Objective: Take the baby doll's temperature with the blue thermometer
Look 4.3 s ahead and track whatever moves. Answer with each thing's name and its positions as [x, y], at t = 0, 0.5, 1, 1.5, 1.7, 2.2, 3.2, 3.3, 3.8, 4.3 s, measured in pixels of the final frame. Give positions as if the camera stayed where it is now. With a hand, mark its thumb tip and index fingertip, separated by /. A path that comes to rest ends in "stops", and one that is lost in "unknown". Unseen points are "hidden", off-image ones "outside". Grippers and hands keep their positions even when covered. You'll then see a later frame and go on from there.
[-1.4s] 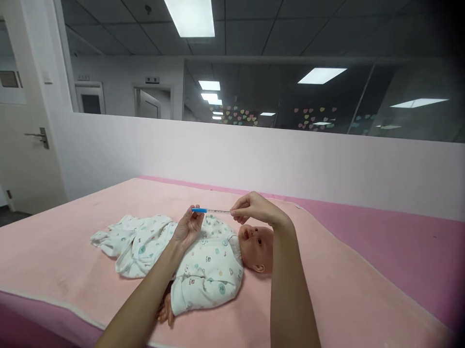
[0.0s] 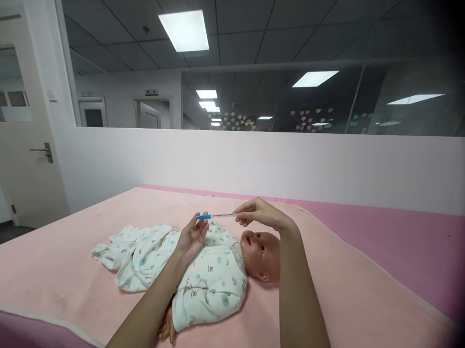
blue and clear thermometer: [215, 216] [213, 213] [213, 214] [212, 216] [212, 215] [211, 215] [212, 211] [210, 211] [264, 192] [267, 194]
right hand: [236, 216]/[234, 216] [233, 216]/[230, 214] [234, 217]/[230, 214] [234, 218]/[230, 216] [233, 215]/[230, 213] [231, 214]/[228, 212] [218, 198]/[219, 204] [216, 200]/[216, 207] [287, 174]/[255, 195] [287, 179]/[266, 195]

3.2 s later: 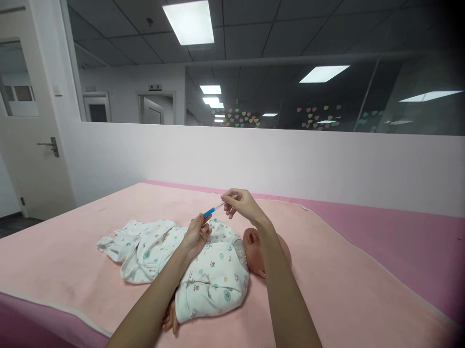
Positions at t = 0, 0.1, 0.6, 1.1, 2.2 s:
blue and clear thermometer: [216, 208] [214, 208] [270, 191] [272, 192] [284, 201]
right hand: [223, 196]/[224, 201] [221, 198]/[221, 204] [294, 173]/[260, 193] [294, 178]/[272, 194] [298, 181]/[278, 200]

